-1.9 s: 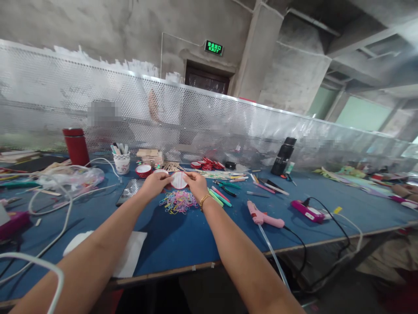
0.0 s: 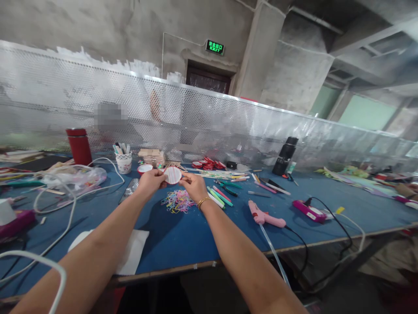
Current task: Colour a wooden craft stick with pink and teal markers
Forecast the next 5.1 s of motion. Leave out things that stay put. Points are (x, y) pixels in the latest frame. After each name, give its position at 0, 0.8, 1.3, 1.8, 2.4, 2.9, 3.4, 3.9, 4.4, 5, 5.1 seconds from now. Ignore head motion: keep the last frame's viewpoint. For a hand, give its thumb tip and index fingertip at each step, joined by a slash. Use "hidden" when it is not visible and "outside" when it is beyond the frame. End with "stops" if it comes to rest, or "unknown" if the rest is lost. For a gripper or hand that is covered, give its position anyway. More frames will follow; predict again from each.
thin white disc with red rim: (172, 175) (176, 179) (173, 182) (179, 178) (174, 182) (177, 178) (174, 181) (174, 181) (175, 180) (179, 177) (183, 176)
left hand: (170, 176)/(165, 177) (174, 179)/(169, 180) (176, 177)/(172, 179) (179, 191)/(176, 181) (176, 179)/(172, 179) (174, 174)/(172, 176) (174, 172)/(172, 174) (173, 173)/(172, 174) (176, 171)/(174, 171) (178, 174)/(174, 173) (175, 170)/(171, 171)
right hand: (180, 181)/(178, 172) (183, 177)/(183, 179) (181, 180)/(181, 181) (186, 177)/(186, 178) (181, 179)/(182, 181) (184, 177)/(185, 178) (182, 179)/(182, 180) (182, 180)/(182, 181) (182, 178)/(183, 179) (187, 175)/(186, 177) (190, 175)/(189, 176)

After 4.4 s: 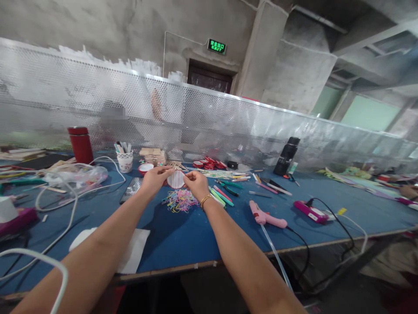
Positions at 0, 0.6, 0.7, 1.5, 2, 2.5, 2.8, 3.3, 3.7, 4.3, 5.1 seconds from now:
thin white disc with red rim: (176, 179) (180, 176) (184, 176) (187, 179) (187, 178) (182, 181) stops
left hand: (177, 170)/(175, 170) (179, 173)/(175, 172) (177, 170)/(172, 170) (175, 177)/(171, 189) (176, 187)/(170, 194) (172, 189)/(169, 195) (175, 192)/(174, 193) (182, 194)/(181, 188) (180, 188)/(183, 187) (175, 188)/(180, 188) (187, 202)/(189, 200)
right hand: (183, 177)/(184, 179) (188, 174)/(187, 177) (191, 174)/(190, 175) (195, 177)/(193, 177) (195, 177)/(193, 177) (190, 175)/(189, 177) (206, 173)/(204, 174) (200, 180)/(197, 180) (193, 186)/(189, 186) (191, 180)/(190, 181) (202, 176)/(199, 175)

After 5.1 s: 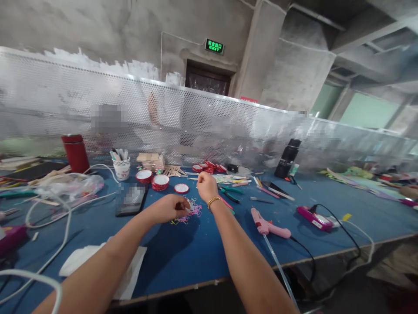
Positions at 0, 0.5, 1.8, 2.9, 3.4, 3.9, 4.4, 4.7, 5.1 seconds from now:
left hand: (187, 214)/(189, 211) (186, 215)/(189, 213) (185, 220)/(186, 220) (184, 191)/(183, 198) (186, 194)/(181, 203) (182, 188)/(177, 193) (177, 186)/(178, 186) (176, 187)/(177, 186) (179, 189)/(177, 191)
right hand: (202, 184)/(199, 184) (204, 185)/(198, 184) (173, 176)/(176, 175) (190, 181)/(188, 180) (186, 185)/(187, 190) (179, 194)/(180, 197) (180, 191)/(181, 196) stops

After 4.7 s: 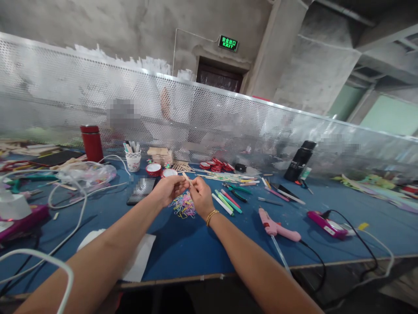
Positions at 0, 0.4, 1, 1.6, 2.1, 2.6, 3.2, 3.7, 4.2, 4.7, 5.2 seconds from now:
wooden craft stick: (187, 179) (188, 180) (195, 175) (189, 179) (188, 179) (187, 179) (191, 178) (187, 180) stops
left hand: (185, 179)/(186, 179) (188, 182)/(186, 183) (197, 186)/(191, 192) (192, 180)/(189, 182) (189, 180)/(186, 182) (188, 180)/(186, 183) (191, 177)/(190, 176) (188, 177)/(182, 181) (184, 177)/(182, 183) (187, 177)/(187, 181) (186, 180)/(184, 184)
right hand: (189, 184)/(189, 189) (190, 183)/(190, 187) (197, 178)/(195, 182) (192, 181)/(192, 186) (189, 183)/(190, 188) (189, 184)/(190, 189) (192, 179)/(193, 184) (188, 182)/(189, 186) stops

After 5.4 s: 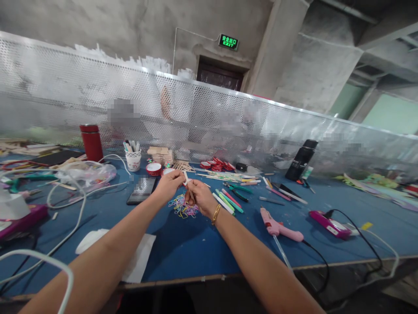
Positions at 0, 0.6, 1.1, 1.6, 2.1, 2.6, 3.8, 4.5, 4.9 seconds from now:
wooden craft stick: (187, 179) (194, 173) (196, 173) (189, 181) stops
left hand: (186, 179)/(182, 184) (192, 184)/(184, 191) (196, 182)/(193, 185) (189, 178)/(190, 174) (190, 178)/(187, 179) (187, 176)/(189, 173) (186, 179)/(189, 180) stops
right hand: (187, 181)/(187, 188) (195, 175)/(194, 181) (197, 174)/(197, 181) (190, 178)/(189, 184) (192, 179)/(194, 187) (192, 181)/(192, 183) (190, 182)/(196, 185) (191, 182)/(192, 185) (194, 183)/(193, 184)

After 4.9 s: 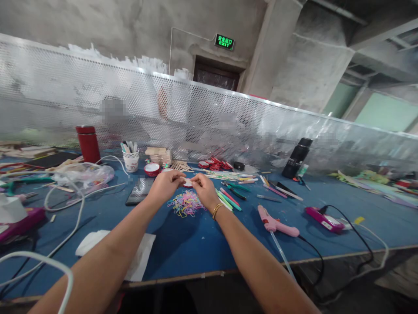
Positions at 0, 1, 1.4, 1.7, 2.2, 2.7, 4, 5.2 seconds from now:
wooden craft stick: (187, 179) (190, 182) (189, 183) (190, 182) (189, 183) (198, 183) stops
left hand: (184, 180)/(186, 178) (184, 181)/(187, 186) (186, 184)/(183, 188) (184, 185)/(188, 184) (186, 174)/(184, 187) (197, 189)/(190, 198) (198, 190)/(195, 191) (197, 187)/(195, 188)
right hand: (193, 183)/(191, 184) (198, 174)/(199, 179) (192, 178)/(195, 183) (197, 174)/(200, 179) (196, 178)/(200, 180) (206, 168)/(205, 176) unknown

